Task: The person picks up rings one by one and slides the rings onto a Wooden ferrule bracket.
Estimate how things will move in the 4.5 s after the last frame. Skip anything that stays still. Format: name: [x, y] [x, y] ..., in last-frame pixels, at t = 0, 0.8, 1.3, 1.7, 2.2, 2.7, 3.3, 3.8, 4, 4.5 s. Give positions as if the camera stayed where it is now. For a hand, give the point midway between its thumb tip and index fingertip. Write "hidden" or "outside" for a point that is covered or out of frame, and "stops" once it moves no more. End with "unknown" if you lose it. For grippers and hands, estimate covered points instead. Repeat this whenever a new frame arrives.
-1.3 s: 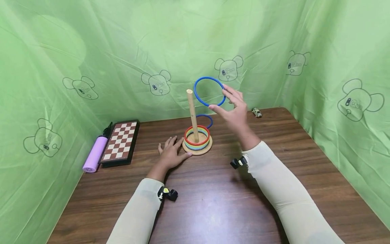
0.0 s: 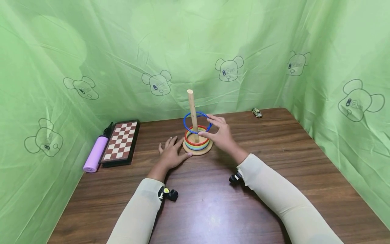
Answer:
blue plastic ring: [197, 123] [197, 133] stops
right hand: [201, 126] [202, 135] [202, 136] [202, 136] [202, 135] [206, 128] [213, 124] [211, 125] stops

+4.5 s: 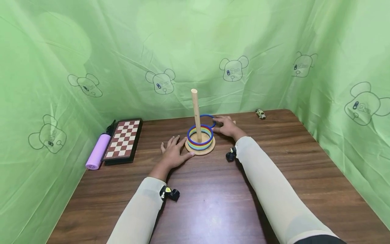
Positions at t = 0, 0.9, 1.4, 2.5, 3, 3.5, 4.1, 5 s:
blue plastic ring: [206, 122] [209, 122] [209, 122] [213, 121] [218, 113] [217, 112] [217, 106] [204, 94]
right hand: [212, 124] [213, 125] [212, 124] [217, 122] [221, 118] [220, 117] [220, 112] [208, 102]

